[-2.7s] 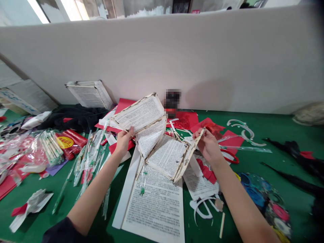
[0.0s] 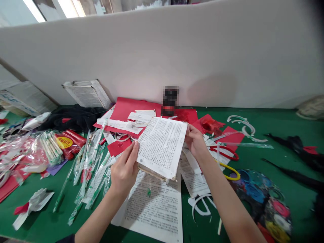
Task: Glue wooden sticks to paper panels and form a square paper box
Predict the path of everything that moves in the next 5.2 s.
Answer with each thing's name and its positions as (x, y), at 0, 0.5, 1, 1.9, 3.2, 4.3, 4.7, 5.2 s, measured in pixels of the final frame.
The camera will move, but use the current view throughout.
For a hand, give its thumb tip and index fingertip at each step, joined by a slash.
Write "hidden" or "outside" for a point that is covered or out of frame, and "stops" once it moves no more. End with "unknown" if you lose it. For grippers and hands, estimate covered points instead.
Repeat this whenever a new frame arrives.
box of printed paper panels and wooden sticks: (161, 148) (164, 149) (165, 148) (161, 146) (159, 141) stops
left hand: (131, 156)/(140, 142) (133, 158)/(144, 143) (158, 170)/(173, 160) (171, 182)/(179, 170) (163, 168)/(167, 160) (160, 167)/(166, 158) (160, 167)/(166, 160) (159, 169)/(164, 161)
right hand: (183, 131)/(187, 132) (190, 123)/(186, 129) (187, 124)/(186, 129) (187, 124)/(187, 130) (185, 132)/(187, 125) (172, 149)/(165, 152) (174, 150)/(166, 155) (180, 142)/(184, 118)

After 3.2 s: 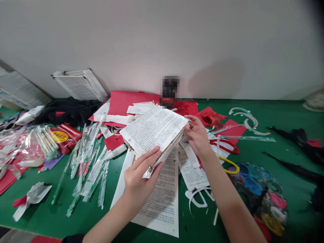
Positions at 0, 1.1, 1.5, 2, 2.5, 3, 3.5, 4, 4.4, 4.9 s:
box of printed paper panels and wooden sticks: (156, 135) (154, 135) (154, 134) (155, 135) (155, 137) (157, 138) (162, 121) (159, 123) stops
left hand: (159, 163)/(163, 155) (157, 162)/(162, 153) (157, 162)/(162, 155) (156, 164)/(160, 156) (150, 165)/(153, 159) (149, 165)/(150, 158) (145, 153)/(144, 150) (145, 153)/(145, 160) stops
right hand: (183, 126)/(186, 117) (169, 144)/(162, 147) (171, 144)/(163, 150) (178, 136)/(183, 110) (180, 130)/(177, 122) (184, 120)/(186, 112) (157, 123)/(141, 123) (141, 139)/(129, 134) (134, 144)/(129, 135) (133, 142)/(127, 137)

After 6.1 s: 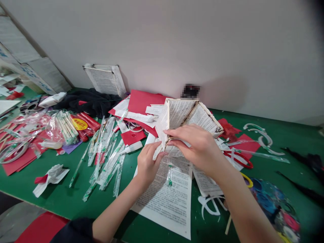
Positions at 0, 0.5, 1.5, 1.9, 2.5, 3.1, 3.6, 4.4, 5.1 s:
box of printed paper panels and wooden sticks: (185, 127) (186, 127) (186, 128) (187, 128) (186, 127) (186, 128) (190, 128) (190, 125) (181, 141)
left hand: (165, 151)/(162, 143) (167, 146)/(167, 144) (166, 151)/(164, 146) (165, 150)/(167, 149) (165, 152)/(166, 147) (164, 154)/(167, 152) (167, 158)/(158, 143) (143, 151)/(144, 152) (134, 153)/(131, 155)
right hand: (172, 140)/(165, 132) (172, 139)/(162, 134) (173, 141)/(161, 135) (173, 140)/(160, 138) (176, 139)/(164, 138) (173, 145)/(165, 143) (186, 137)/(180, 130) (220, 101)/(237, 90) (207, 146)/(216, 143)

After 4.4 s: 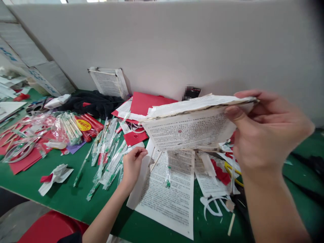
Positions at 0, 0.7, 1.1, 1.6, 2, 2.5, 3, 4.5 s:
box of printed paper panels and wooden sticks: (192, 126) (183, 141) (181, 142) (181, 144) (182, 144) (182, 143) (182, 143) (181, 141)
left hand: (146, 152)/(146, 153) (136, 153)/(134, 155) (131, 152)/(133, 150) (142, 138)/(142, 129) (144, 134)/(145, 129) (145, 132)/(146, 129) (147, 132)/(145, 129) (133, 152)/(133, 158)
right hand: (221, 102)/(237, 92) (209, 146)/(218, 143) (205, 159)/(211, 154) (208, 159)/(213, 156) (205, 161)/(209, 153) (204, 161)/(210, 155) (205, 162)/(210, 155) (203, 150)/(206, 137)

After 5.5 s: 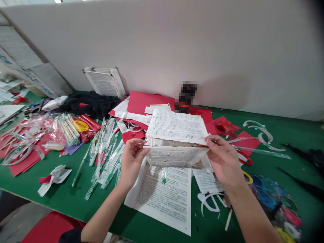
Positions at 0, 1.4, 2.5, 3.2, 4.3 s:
box of printed paper panels and wooden sticks: (177, 138) (176, 139) (175, 138) (174, 132) (176, 130)
left hand: (148, 148)/(142, 142) (152, 146)/(151, 139) (150, 146)/(152, 139) (149, 152)/(148, 148) (148, 151)/(148, 148)
right hand: (208, 141)/(208, 139) (201, 144)/(204, 141) (200, 147)/(203, 138) (174, 134)/(164, 130) (155, 140)/(145, 134)

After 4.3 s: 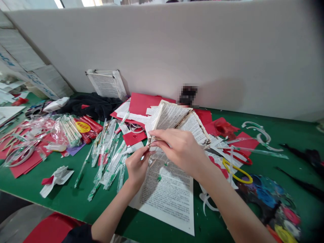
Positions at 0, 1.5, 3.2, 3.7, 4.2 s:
left hand: (151, 151)/(150, 148) (157, 155)/(158, 158) unknown
right hand: (159, 140)/(149, 134) (216, 118)/(202, 120) (207, 147)/(202, 134) unknown

